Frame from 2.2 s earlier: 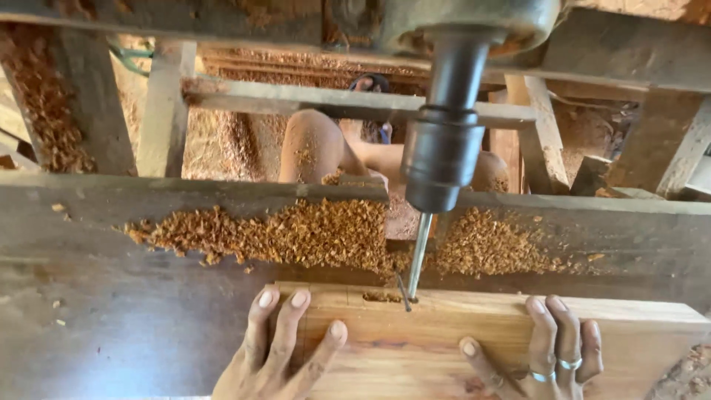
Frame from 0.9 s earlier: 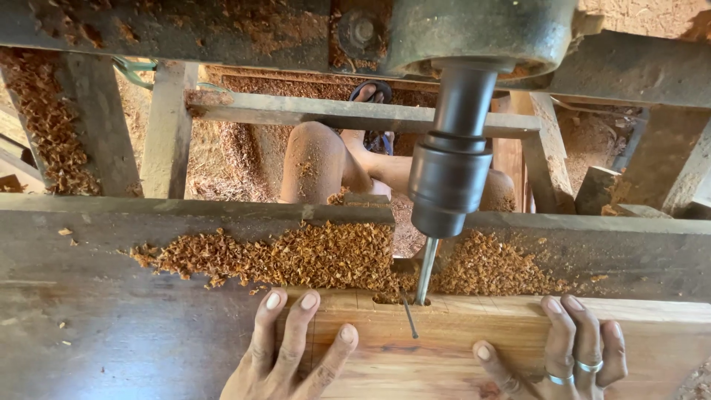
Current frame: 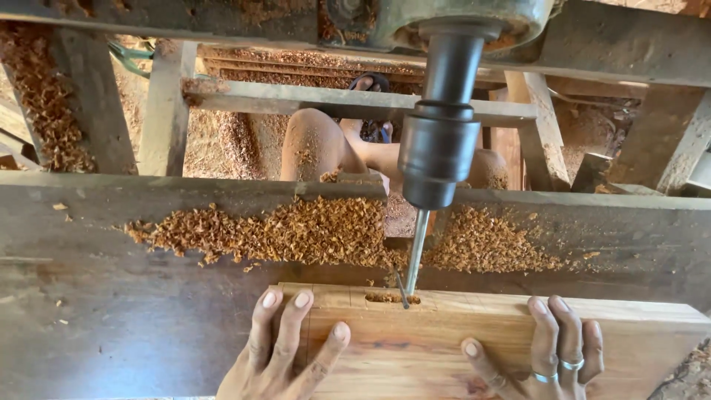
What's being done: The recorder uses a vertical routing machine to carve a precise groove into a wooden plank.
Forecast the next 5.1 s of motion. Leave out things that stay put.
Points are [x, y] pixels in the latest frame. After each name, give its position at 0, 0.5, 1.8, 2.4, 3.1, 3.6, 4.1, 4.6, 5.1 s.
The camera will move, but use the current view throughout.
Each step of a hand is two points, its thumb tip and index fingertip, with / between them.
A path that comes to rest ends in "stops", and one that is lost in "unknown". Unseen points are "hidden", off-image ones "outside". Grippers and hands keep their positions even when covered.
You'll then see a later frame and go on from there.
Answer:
light brown wooden plank: [474, 358] [476, 351] [466, 360] [471, 346] [515, 350] [502, 346] [490, 345] [523, 337] [478, 336]
left hand: [312, 348]/[341, 326] [316, 343]/[342, 317] [309, 353]/[332, 321] [309, 340]/[334, 310] [357, 374]/[363, 312] [326, 335]/[364, 307] [359, 376]/[353, 309] [346, 342]/[377, 305] [316, 329]/[350, 302]
right hand: [456, 384]/[468, 334] [462, 371]/[469, 325] [462, 353]/[460, 327] [469, 349]/[460, 320] [497, 367]/[499, 322] [487, 370]/[486, 323] [488, 357]/[476, 319] [512, 349]/[503, 312] [482, 340]/[470, 314]

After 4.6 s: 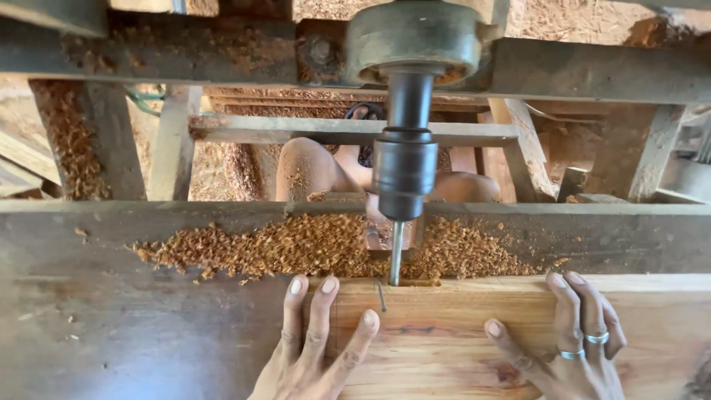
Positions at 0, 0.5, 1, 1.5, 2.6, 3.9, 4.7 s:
light brown wooden plank: [505, 343] [464, 343] [466, 343] [480, 350] [470, 372] outside [399, 373]
left hand: [342, 353]/[369, 315] [314, 340]/[344, 313] [306, 348]/[334, 314] [338, 374]/[362, 323] outside/[350, 344] outside outside/[286, 366]
right hand: [499, 357]/[486, 320] [472, 350]/[457, 323] [464, 341]/[462, 308] [484, 382]/[471, 333] outside/[460, 357] outside [531, 384]/[537, 357]

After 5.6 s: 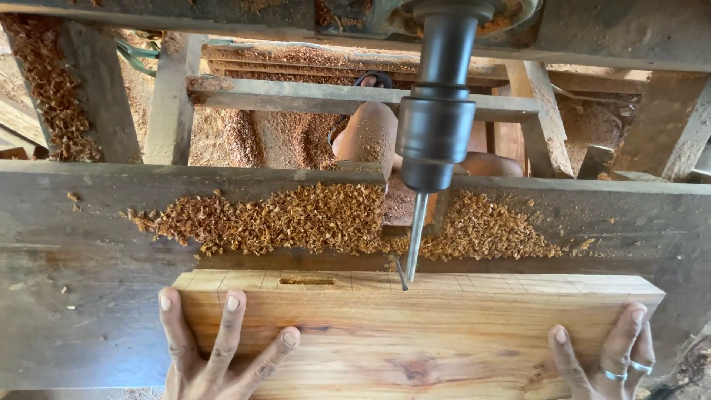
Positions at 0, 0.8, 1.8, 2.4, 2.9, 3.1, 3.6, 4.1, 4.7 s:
light brown wooden plank: [411, 339] [405, 336] [405, 332] [405, 328] [394, 344] stops
left hand: [289, 362]/[288, 323] [288, 354]/[285, 318] [287, 346]/[284, 312] [276, 335]/[282, 307] [272, 366]/[275, 327] [266, 367]/[270, 327] [271, 355]/[269, 323] [261, 336]/[273, 319] [268, 346]/[273, 314]
right hand: [536, 369]/[552, 324] [547, 343]/[552, 319] [545, 337]/[553, 313] [560, 327]/[558, 309] [538, 351]/[536, 330] [546, 344]/[534, 328] [527, 351]/[542, 323] [533, 342]/[538, 323] [534, 340]/[537, 322]

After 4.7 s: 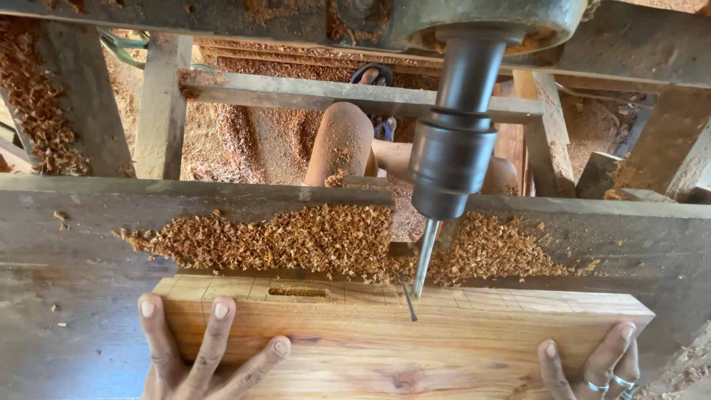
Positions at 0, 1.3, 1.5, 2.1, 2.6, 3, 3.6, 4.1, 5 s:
light brown wooden plank: [400, 353] [395, 361] [385, 359] [387, 358] [382, 356] [381, 353] [385, 352] [378, 361] [376, 359]
left hand: [271, 359]/[277, 330] [267, 382]/[275, 346] [266, 377]/[266, 344] [258, 355]/[267, 339] [252, 354]/[269, 335] [259, 360]/[263, 331] [251, 343]/[269, 331] [263, 378]/[266, 347] [258, 376]/[256, 345]
right hand: [542, 353]/[548, 338] [533, 373]/[539, 351] [540, 364]/[533, 346] [536, 365]/[540, 346] [533, 352]/[536, 342] [530, 349]/[535, 338] [546, 352]/[544, 337] [523, 380]/[525, 353] [520, 359]/[528, 343]

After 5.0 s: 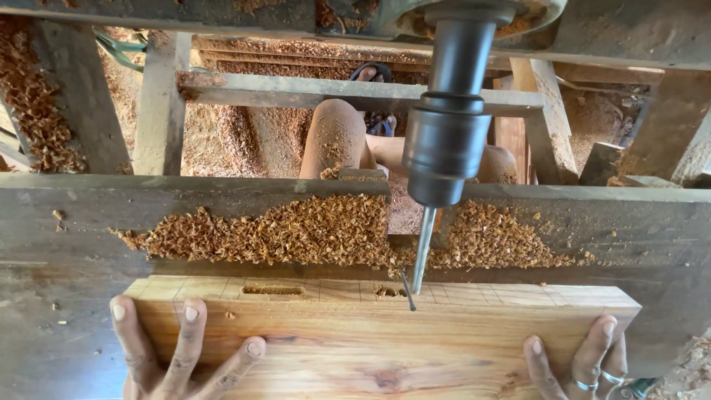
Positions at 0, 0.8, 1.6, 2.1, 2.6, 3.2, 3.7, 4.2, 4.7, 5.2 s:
left hand: [258, 367]/[255, 334] [247, 343]/[257, 325] [257, 368]/[257, 326] [260, 375]/[253, 341] [248, 359]/[246, 333] [246, 354]/[252, 333] [253, 371]/[242, 336] [250, 363]/[244, 334] [240, 347]/[244, 320] outside/[253, 344]
right hand: [527, 348]/[536, 331] [526, 346]/[534, 330] [533, 355]/[538, 330] [518, 374]/[521, 343] [527, 355]/[522, 339] [524, 355]/[528, 337] [528, 346]/[522, 332] [519, 342]/[528, 330] [525, 340]/[528, 325] [493, 396]/[524, 348]

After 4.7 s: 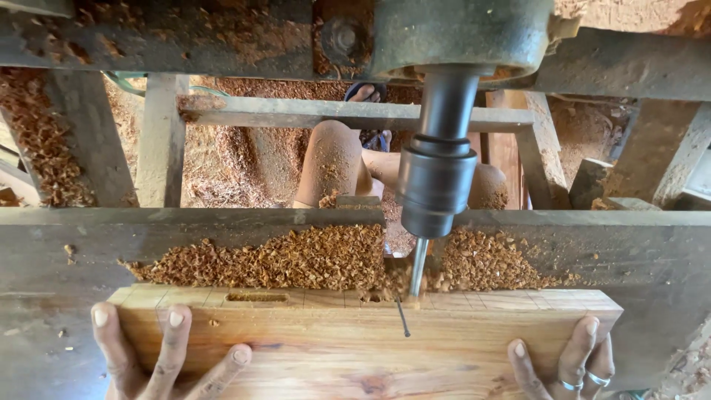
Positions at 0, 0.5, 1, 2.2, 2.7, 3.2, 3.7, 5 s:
left hand: [239, 362]/[243, 336] outside/[251, 361] [241, 372]/[251, 348] [232, 356]/[256, 341] [237, 361]/[250, 345] [238, 363]/[248, 343] [230, 344]/[251, 338] [236, 369]/[241, 347]
right hand: [519, 349]/[522, 334] outside/[518, 358] [517, 373]/[518, 352] [515, 360]/[522, 348] [512, 361]/[519, 345] [514, 357]/[520, 343] [515, 353]/[519, 340] [514, 360]/[510, 347]

